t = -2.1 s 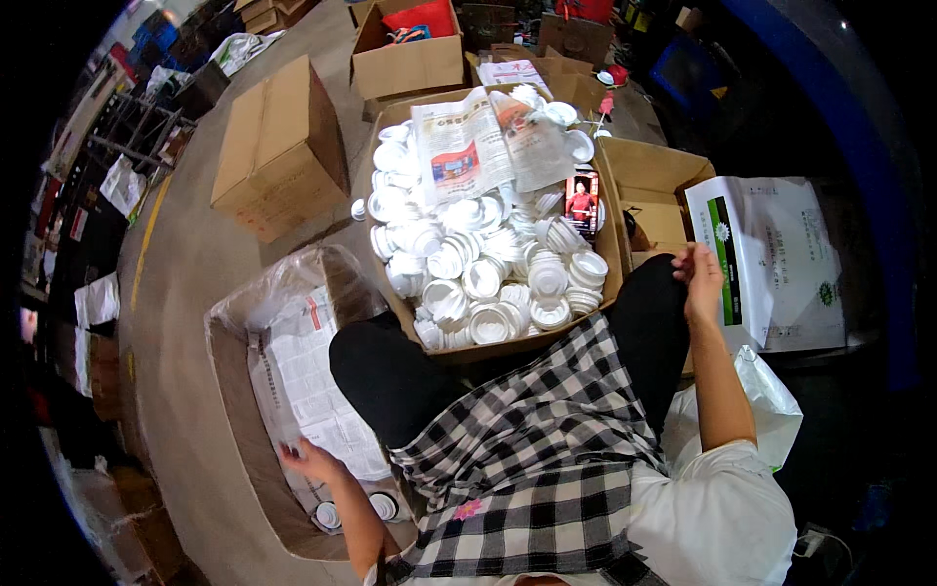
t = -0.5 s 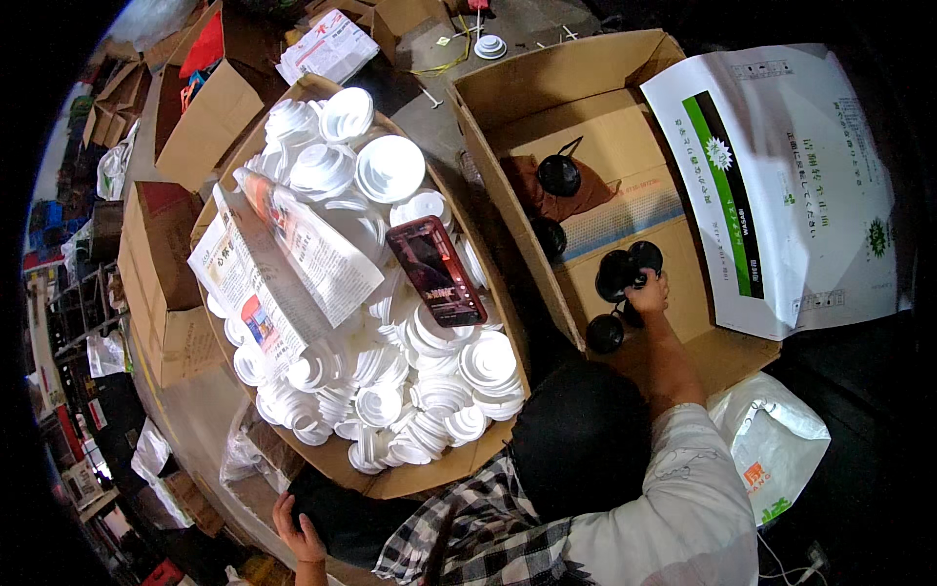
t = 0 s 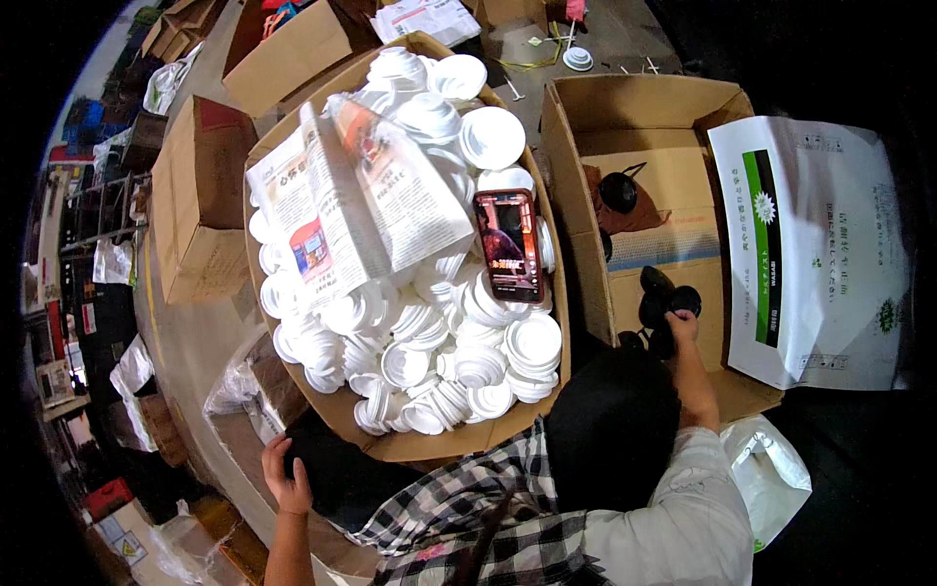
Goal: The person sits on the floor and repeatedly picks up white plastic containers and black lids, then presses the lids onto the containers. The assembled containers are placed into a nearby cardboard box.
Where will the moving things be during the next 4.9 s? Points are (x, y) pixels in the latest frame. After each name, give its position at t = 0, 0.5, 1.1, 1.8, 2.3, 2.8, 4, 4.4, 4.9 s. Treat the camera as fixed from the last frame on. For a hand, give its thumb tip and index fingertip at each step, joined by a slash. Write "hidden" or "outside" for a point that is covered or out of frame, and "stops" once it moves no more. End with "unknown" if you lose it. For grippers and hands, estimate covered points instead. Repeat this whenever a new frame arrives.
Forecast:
bunch of black lids: (666, 300) (710, 293) (362, 387) (357, 371) (330, 388) (377, 420) (423, 364) (429, 377) (384, 426)
left hand: (297, 460)/(289, 445) (329, 430)/(320, 416) (364, 360)/(375, 351) (361, 367)/(366, 349) (330, 392)/(346, 371) (377, 421)/(375, 401) (407, 394)/(388, 361) (415, 388)/(388, 355) (425, 469)/(435, 454)
right hand: (667, 313)/(675, 314) (703, 284)/(721, 263) (403, 396)/(377, 380) (387, 401)/(402, 361) (377, 419)/(413, 412) (400, 418)/(404, 408) (436, 328)/(459, 308) (411, 351)/(432, 339) (385, 424)/(404, 441)

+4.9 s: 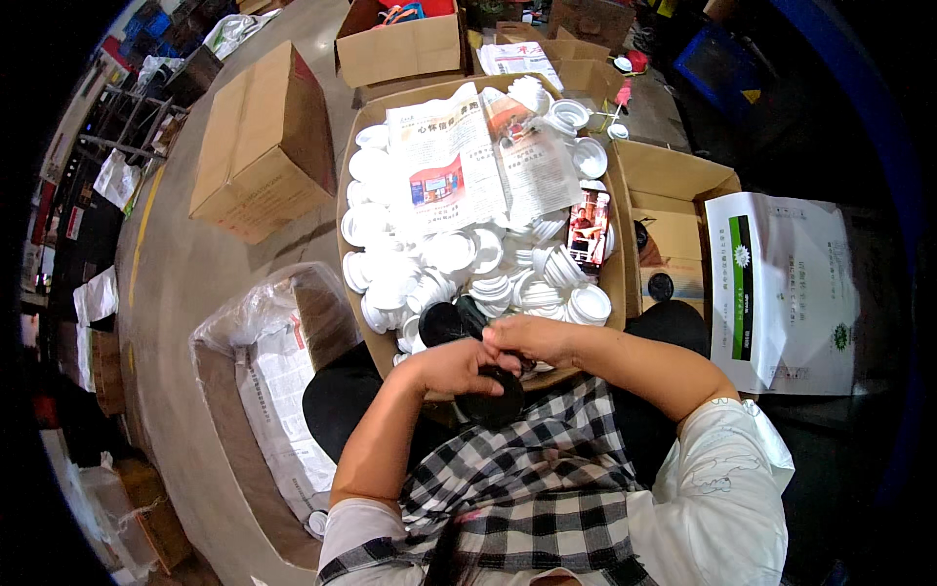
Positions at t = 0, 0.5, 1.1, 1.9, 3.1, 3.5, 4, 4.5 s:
bunch of black lids: (468, 344) (459, 328) (478, 319) (467, 306) (467, 315) stops
pair of black lids on a sprue: hidden (638, 234) (638, 234) (644, 243) (684, 230) (518, 310) (473, 331) (479, 368)
left hand: (504, 390)/(514, 376) (444, 332)/(443, 302) (477, 335)/(478, 317) (500, 339)/(504, 319) (520, 342)/(521, 324) (506, 346)/(512, 306) (467, 334)/(470, 320) (473, 359)/(484, 336)
right hand: (484, 331)/(493, 355) (780, 384)/(774, 389) (678, 272)/(682, 264) (628, 249)/(643, 248) (696, 225)/(695, 223) (530, 298)/(537, 281) (480, 319)/(479, 272) (497, 371)/(532, 359)

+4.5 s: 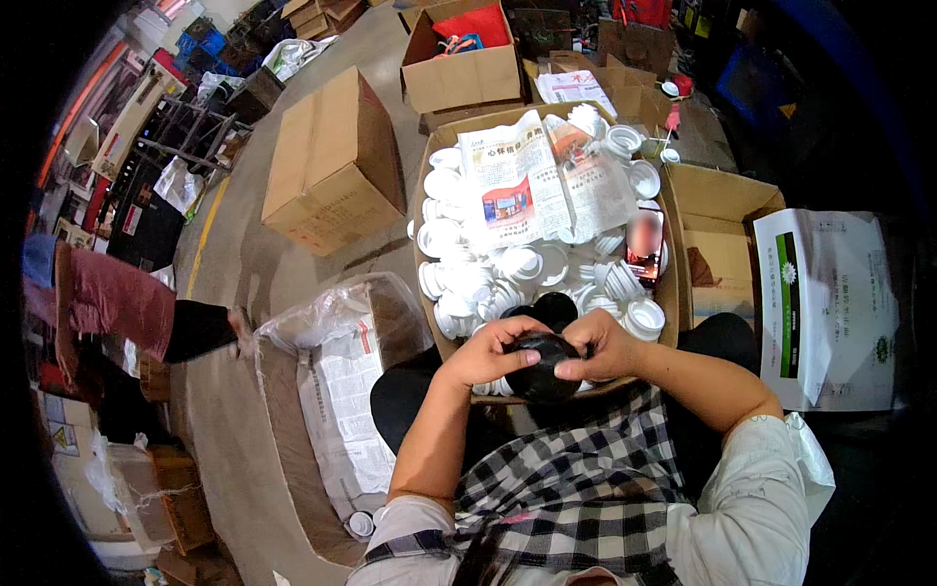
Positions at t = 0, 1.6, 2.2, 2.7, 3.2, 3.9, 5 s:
black round lid: hidden (675, 382) (674, 335) (670, 307) (726, 288) (528, 445) (479, 405)
white plastic bag: (810, 461) (810, 461) (810, 461) (810, 461) (810, 461) hidden (754, 505)
left hand: (539, 357)/(550, 336) (508, 375)/(515, 368) (434, 396)/(427, 383) (448, 393)/(441, 383) (446, 395)/(441, 389) (534, 426)/(499, 395) (477, 396)/(459, 373)
right hand: (561, 366)/(593, 357) (692, 349)/(701, 339) (678, 330)/(680, 335) (667, 306)/(670, 309) (736, 297)/(743, 288) (559, 429)/(560, 392) (804, 471)/(815, 468)

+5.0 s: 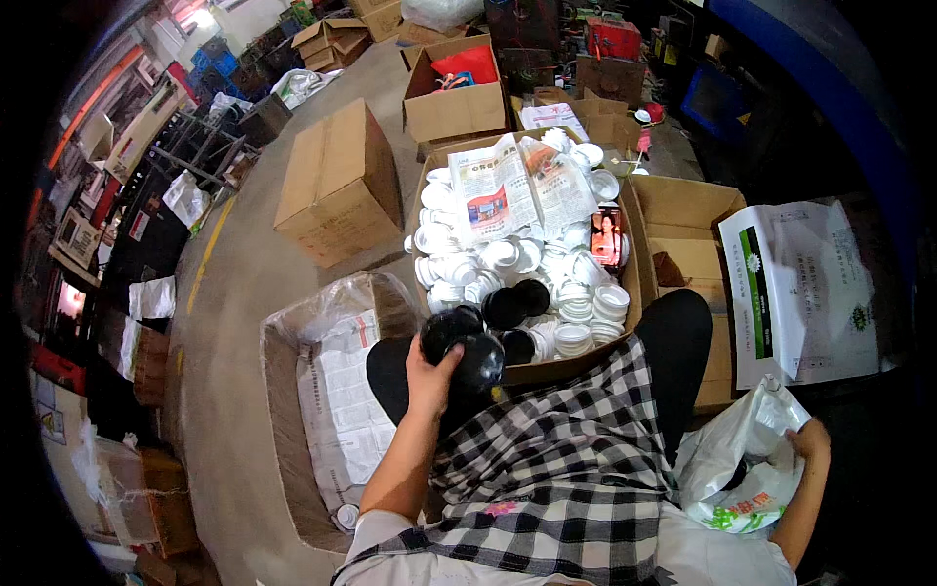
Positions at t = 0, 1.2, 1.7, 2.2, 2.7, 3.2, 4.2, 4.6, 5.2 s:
black round lid: (460, 347) (444, 294) (474, 312) (483, 312) (487, 310) (489, 310) (337, 383) (350, 510) (344, 522)
white plastic container: hidden (511, 270) (513, 309) (505, 310) (505, 315) (504, 317) (339, 376) (350, 506) (345, 519)
white plastic bag: (739, 461) (772, 430) stops
left hand: (459, 349)/(444, 331) (416, 305)/(442, 288) (439, 300)/(478, 298) (462, 305)/(492, 301) (472, 306)/(498, 302) (504, 325)/(503, 309) (338, 394)/(329, 390) (344, 507)/(338, 510) (431, 472)/(422, 465)
right hand: (789, 432)/(802, 429) (505, 280)/(520, 252) (518, 336)/(513, 282) (517, 335)/(509, 285) (513, 338)/(505, 291) (512, 342)/(505, 298) (602, 302)/(609, 298) (623, 275)/(616, 267) (621, 288)/(612, 279)

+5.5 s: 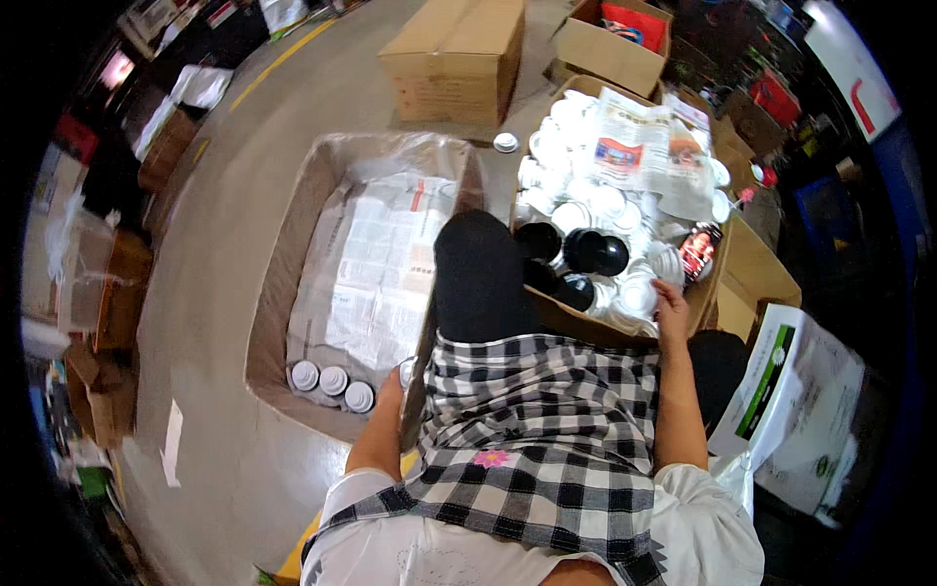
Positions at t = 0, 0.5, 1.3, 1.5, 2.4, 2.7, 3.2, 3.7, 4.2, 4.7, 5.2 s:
white plastic container: (640, 299) (593, 375) (634, 319) (657, 315) (684, 321) (639, 348) (628, 344) (624, 338) (630, 345) (576, 307) (344, 347)
black round lid: (537, 278) (537, 278) (541, 267) (580, 257) (606, 316) (604, 325) (616, 327) (614, 322) (627, 329) (566, 308) (347, 351)
left hand: (409, 377)/(400, 366) (524, 251)/(523, 230) (540, 276)/(540, 269) (571, 262)/(574, 255) (564, 280)/(606, 296) (572, 290)/(615, 308) (585, 304)/(615, 307) (613, 340)/(614, 306) (622, 359)/(613, 321) (553, 311)/(536, 285) (334, 353)/(333, 360)
right hand: (658, 299)/(653, 286) (583, 365)/(573, 359) (643, 308)/(617, 305) (673, 302)/(637, 293) (693, 339)/(684, 291) (623, 378)/(657, 324) (609, 372)/(644, 333) (607, 372)/(635, 328) (662, 318)/(628, 313) (630, 283)/(620, 281) (666, 300)/(664, 293)

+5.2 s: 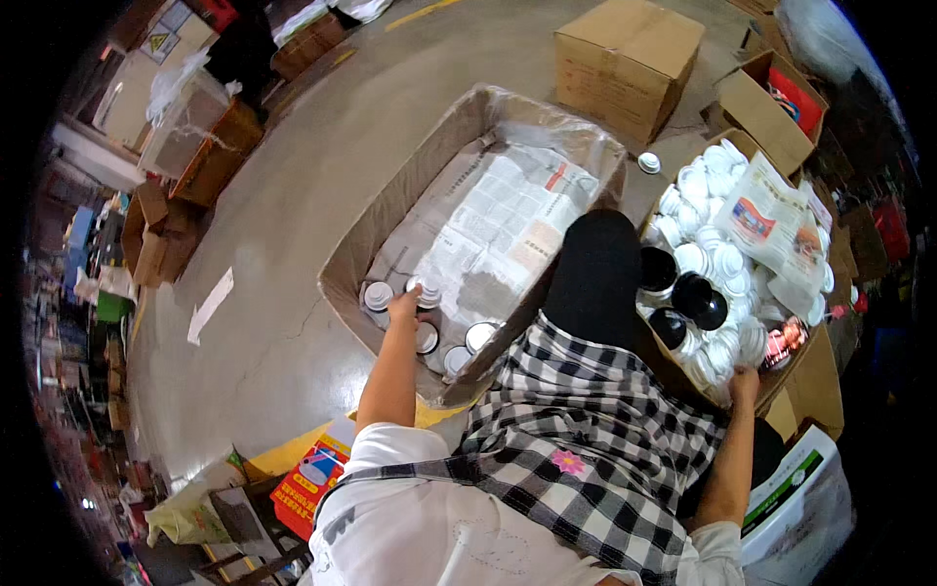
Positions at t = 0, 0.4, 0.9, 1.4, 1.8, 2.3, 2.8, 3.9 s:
white plastic container: (423, 292) (451, 324) (445, 334) hidden hidden hidden (494, 342) (494, 342)
black round lid: (422, 296) (450, 329) (445, 337) hidden hidden hidden hidden (521, 356)
white plastic container: hidden hidden (745, 367) (735, 364) (659, 436) (675, 429) (736, 386) (708, 375)
black round lid: (656, 268) (656, 268) (656, 268) (656, 268) (664, 267) (641, 261) (696, 326) (697, 351)
left hand: (410, 293)/(405, 300) (439, 327)/(443, 336) (434, 343)/(426, 334) (448, 296)/(434, 279) (677, 276)/(693, 262) (652, 272)/(651, 264) (689, 321)/(698, 310) (688, 336)/(707, 349)
right hand: (731, 367)/(732, 360) (754, 369)/(754, 357) (754, 369)/(756, 355) (749, 373)/(750, 358) (676, 429)/(671, 413) (670, 450)/(687, 408) (763, 393)/(742, 363) (690, 403)/(743, 378)

